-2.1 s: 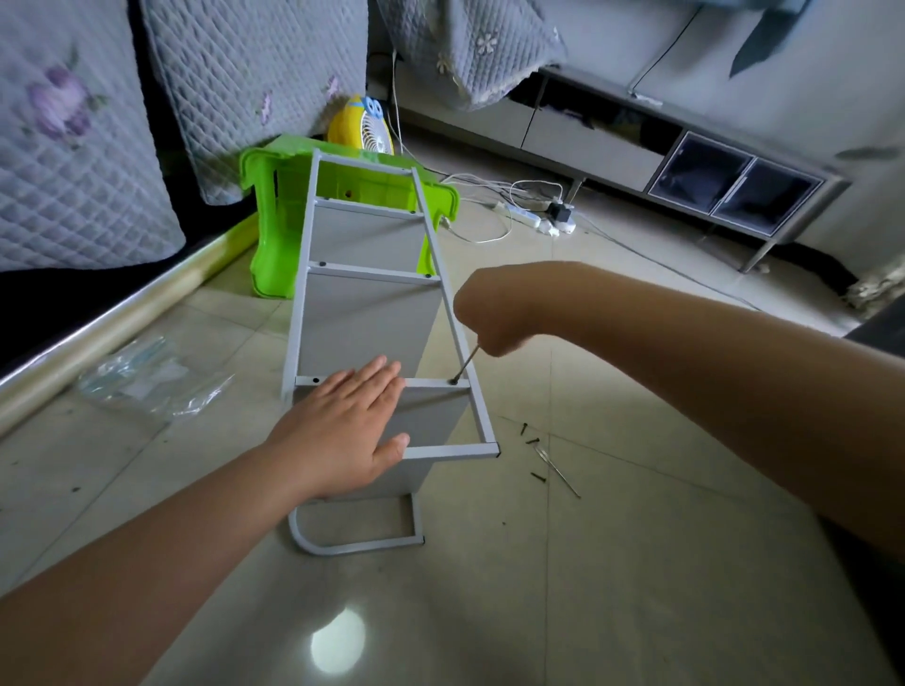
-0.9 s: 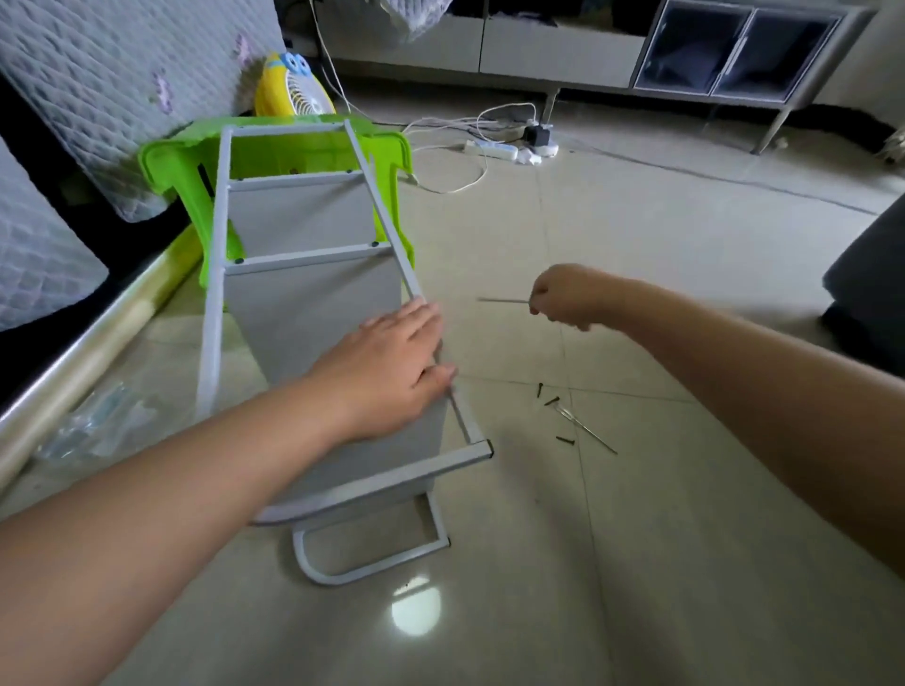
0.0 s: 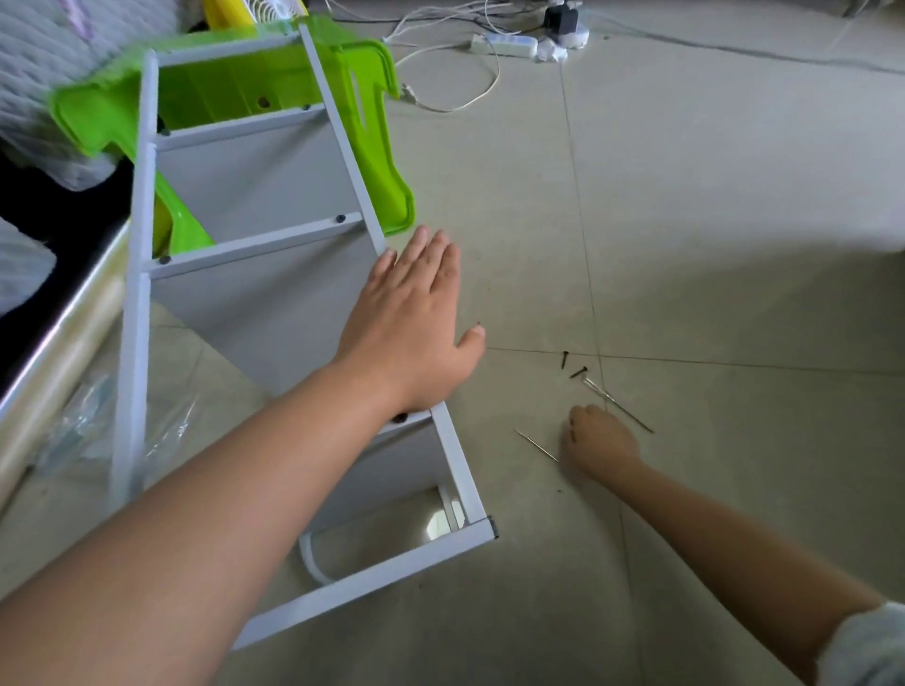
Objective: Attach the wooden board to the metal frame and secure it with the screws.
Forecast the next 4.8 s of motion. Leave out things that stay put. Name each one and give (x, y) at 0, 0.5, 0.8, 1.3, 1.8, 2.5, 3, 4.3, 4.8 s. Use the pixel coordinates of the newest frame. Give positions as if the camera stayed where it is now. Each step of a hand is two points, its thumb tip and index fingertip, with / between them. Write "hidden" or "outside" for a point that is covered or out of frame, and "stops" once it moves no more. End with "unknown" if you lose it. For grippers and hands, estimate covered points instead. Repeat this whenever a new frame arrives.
white metal-frame shelf rack with boards: (276, 322) (274, 327) (280, 331) (269, 305) (226, 330) (228, 354) (194, 366) (164, 379) (155, 379)
small black screw: hidden hidden hidden hidden hidden hidden (229, 428) (160, 498) (165, 493)
left hand: (482, 314)/(451, 222) (474, 311)/(447, 219) (477, 315)/(448, 231) (474, 301)/(444, 223) (298, 444)/(281, 347) (164, 486)/(179, 457) (146, 484)/(162, 465) (174, 557)/(122, 391) (176, 554)/(123, 392)
right hand: (573, 427)/(579, 425) (585, 417)/(581, 406) (564, 340)/(563, 332) (564, 240)/(550, 226) (392, 236)/(375, 227) (258, 404)/(247, 375) (251, 428)/(252, 427) (163, 475)/(173, 469) (151, 475)/(183, 466)

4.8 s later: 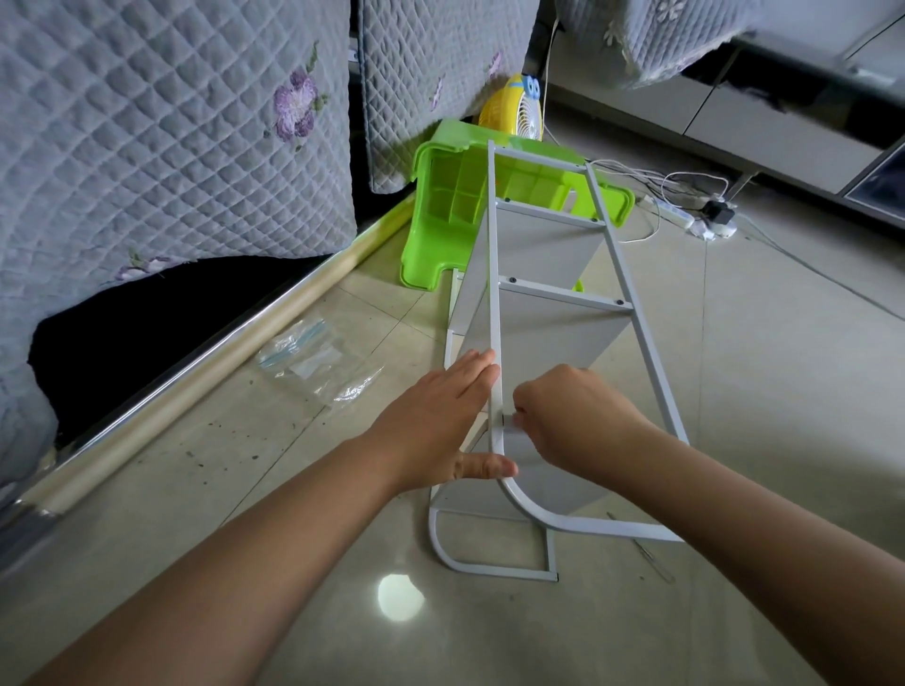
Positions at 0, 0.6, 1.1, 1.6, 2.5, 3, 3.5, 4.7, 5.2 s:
white metal-frame shelf rack with boards: (549, 354) (544, 351) (547, 353) (547, 359) (589, 364) (589, 363) (598, 363) (555, 366) (553, 367)
clear-handled screwdriver: (643, 552) (643, 552) (643, 552) (643, 552) (644, 541) (679, 454) (753, 323) (595, 364) (595, 369)
left hand: (518, 460)/(503, 350) (520, 458)/(503, 349) (517, 461)/(501, 352) (528, 473)/(498, 358) (730, 460)/(711, 394) (724, 466)/(705, 398) (682, 419)/(645, 334) (509, 419)/(503, 349) (508, 420)/(502, 349)
right hand: (516, 406)/(515, 410) (523, 413)/(513, 413) (520, 418)/(506, 412) (497, 405)/(525, 432) (676, 538)/(672, 530) (705, 471)/(697, 462) (756, 304)/(771, 316) (618, 322)/(592, 337) (616, 327)/(607, 350)

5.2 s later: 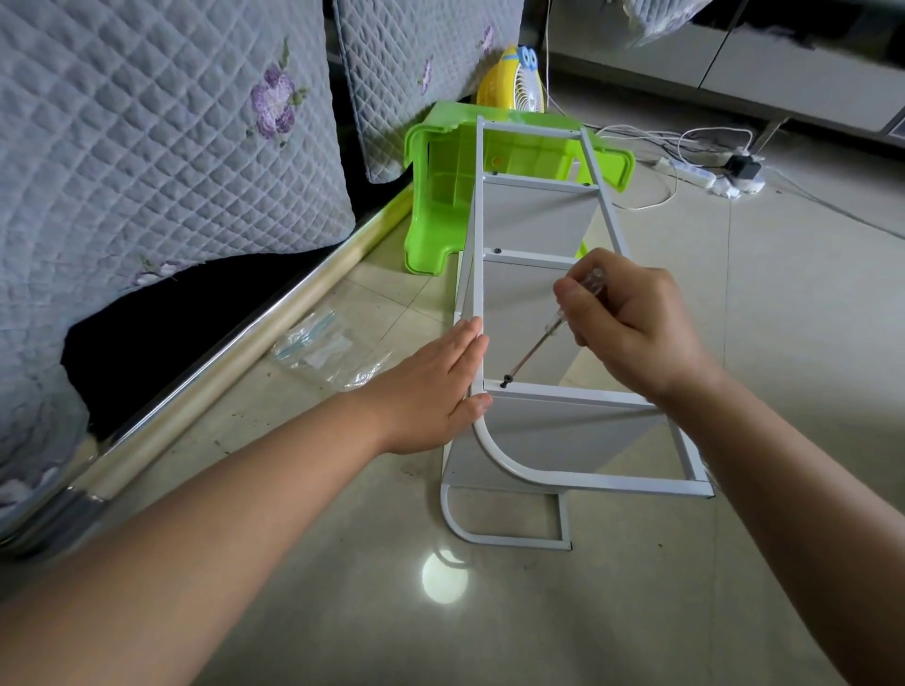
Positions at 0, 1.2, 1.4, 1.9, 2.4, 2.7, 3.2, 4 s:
clear-handled screwdriver: (554, 324) (541, 338) (552, 321) (544, 325) (546, 326) (536, 340) (545, 331) (539, 336)
left hand: (490, 386)/(483, 319) (495, 412)/(484, 324) (502, 411)/(489, 322) (498, 407)/(485, 319) (500, 428)/(489, 321) (493, 428)/(483, 322) (507, 435)/(493, 321) (498, 431)/(487, 328)
right hand: (564, 279)/(565, 305) (523, 305)/(543, 309) (559, 293)/(539, 297) (529, 280)/(595, 304) (540, 293)/(536, 296) (527, 290)/(547, 300) (539, 303)/(537, 294) (547, 302)/(540, 293)

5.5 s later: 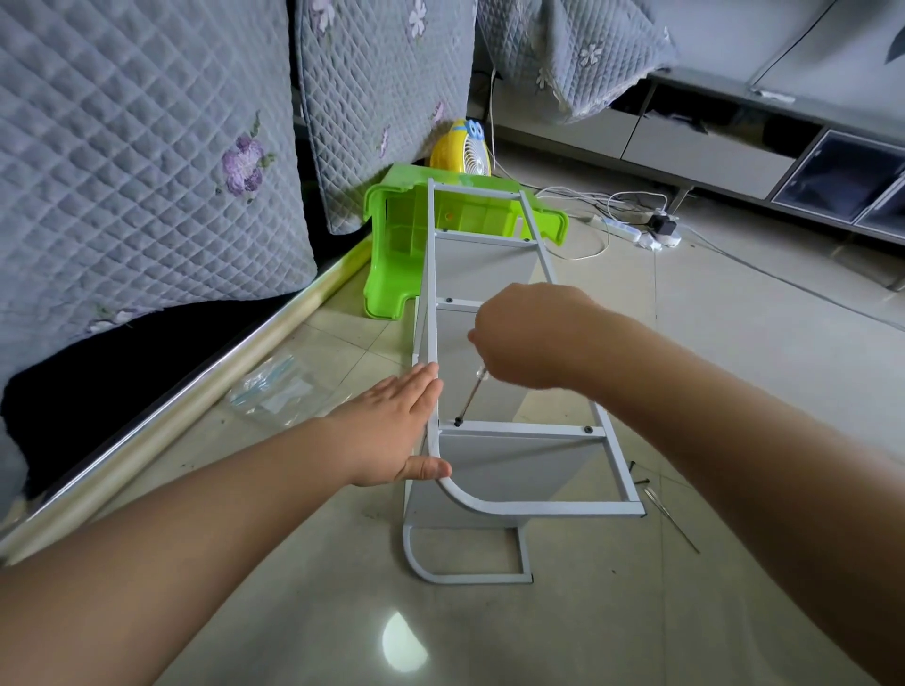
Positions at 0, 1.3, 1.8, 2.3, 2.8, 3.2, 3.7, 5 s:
clear-handled screwdriver: (481, 376) (485, 378) (490, 381) (486, 382) (500, 381) (486, 375) (491, 395) (492, 387)
left hand: (453, 463)/(440, 369) (459, 458)/(446, 365) (455, 466)/(441, 370) (459, 461)/(443, 366) (458, 461)/(444, 366) (472, 464)/(446, 364) (467, 469)/(449, 364) (453, 468)/(444, 362)
right hand: (475, 325)/(484, 339) (505, 345)/(493, 343) (502, 342)/(528, 359) (481, 351)/(495, 351) (506, 362)/(513, 363) (477, 348)/(504, 351) (503, 372)/(511, 382) (480, 357)/(514, 360)

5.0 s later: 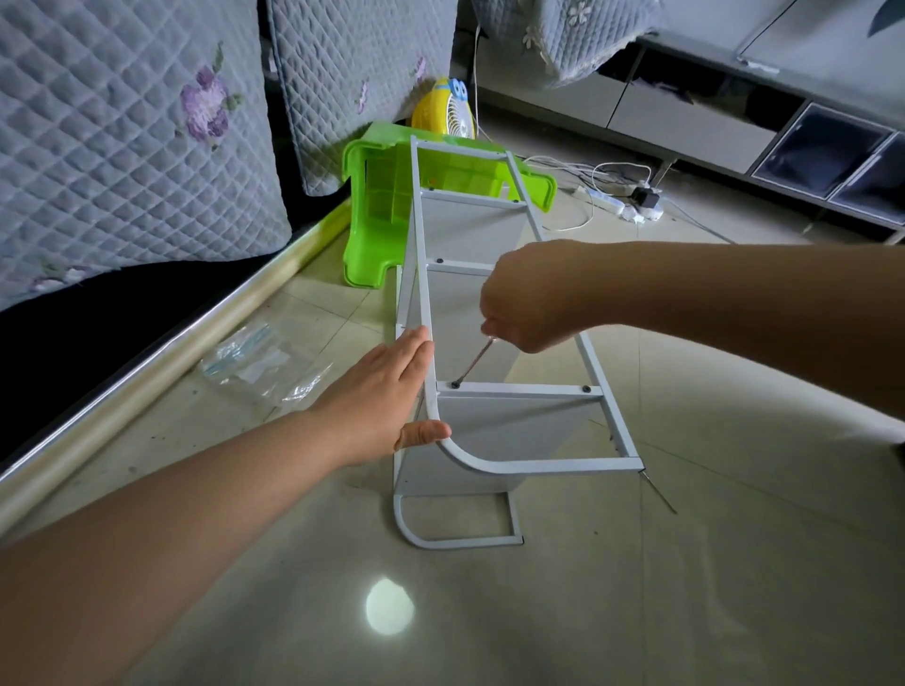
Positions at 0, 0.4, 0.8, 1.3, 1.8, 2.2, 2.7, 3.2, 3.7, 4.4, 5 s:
white metal-frame shelf rack with boards: (481, 335) (487, 338) (484, 331) (482, 336) (482, 335) (485, 339) (487, 339) (485, 346) (490, 338) (506, 339) (514, 337)
clear-handled screwdriver: (485, 349) (483, 364) (472, 361) (493, 352) (482, 364) (509, 362) (493, 360) (502, 361) (496, 353) (543, 361) (622, 435)
small black screw: (455, 385) (461, 387) (459, 381) (459, 386) (459, 387) (461, 389) (464, 387) (462, 397) (469, 388) (473, 388) hidden
left hand: (448, 429)/(432, 326) (459, 432)/(440, 329) (486, 419)/(435, 324) (465, 434)/(437, 333) (458, 430)/(434, 330) (489, 430)/(438, 334) (484, 429)/(436, 333) (463, 440)/(438, 340) (499, 434)/(443, 332) (510, 444)/(447, 335) (626, 358)/(594, 301)
right hand: (473, 317)/(508, 321) (485, 328)/(495, 332) (488, 320)/(492, 328) (494, 327)/(521, 342) (489, 337)/(498, 341) (522, 348)/(541, 375) (513, 319)/(532, 335) (511, 342)/(533, 362) (499, 328)/(532, 334) (548, 349)/(564, 372) (634, 452)/(634, 450)

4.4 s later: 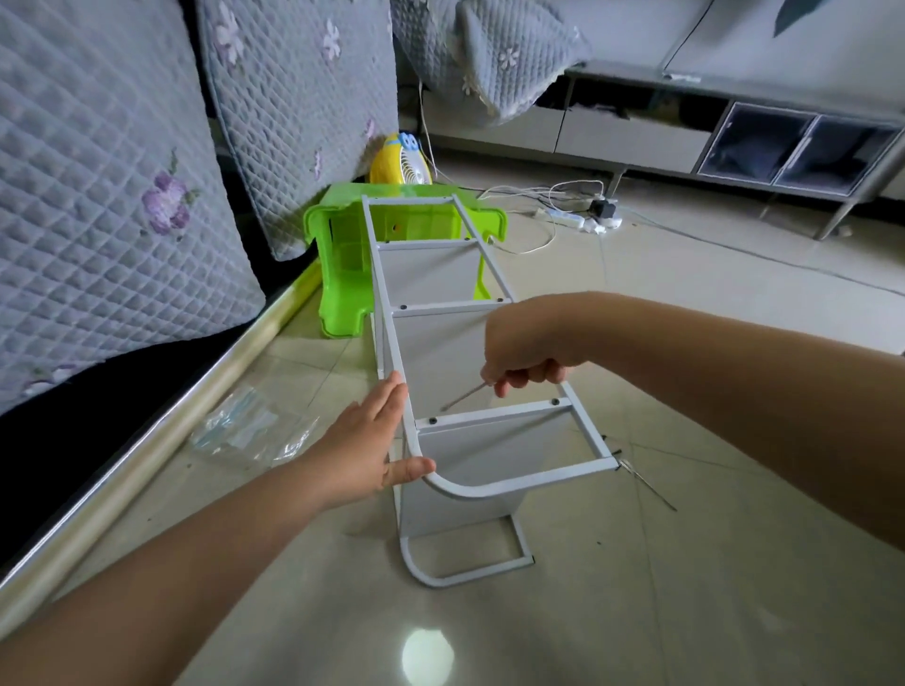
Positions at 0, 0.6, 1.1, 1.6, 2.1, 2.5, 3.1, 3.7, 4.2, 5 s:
white metal-frame shelf rack with boards: (455, 371) (474, 365) (474, 366) (464, 364) (413, 394) (440, 429) (439, 426) (462, 415) (473, 401) (477, 405)
clear-handled screwdriver: (478, 388) (601, 441) (589, 496) (599, 515) stops
left hand: (461, 468)/(407, 374) (580, 369)/(544, 321) (566, 383)/(530, 333) (519, 396)/(509, 382) (357, 402)/(350, 402) (346, 503)/(345, 492) (562, 434)/(542, 436) (546, 434)/(554, 448) (439, 421)/(429, 439) (482, 470)/(462, 456)
right hand: (494, 374)/(506, 394) (616, 457)/(617, 455) (606, 496)/(604, 491) (536, 479)/(535, 497) (522, 468)/(521, 481) (566, 447)/(569, 462) (596, 485)/(579, 493) (577, 483)/(578, 487) (570, 413)/(567, 414) (568, 459)/(576, 450)

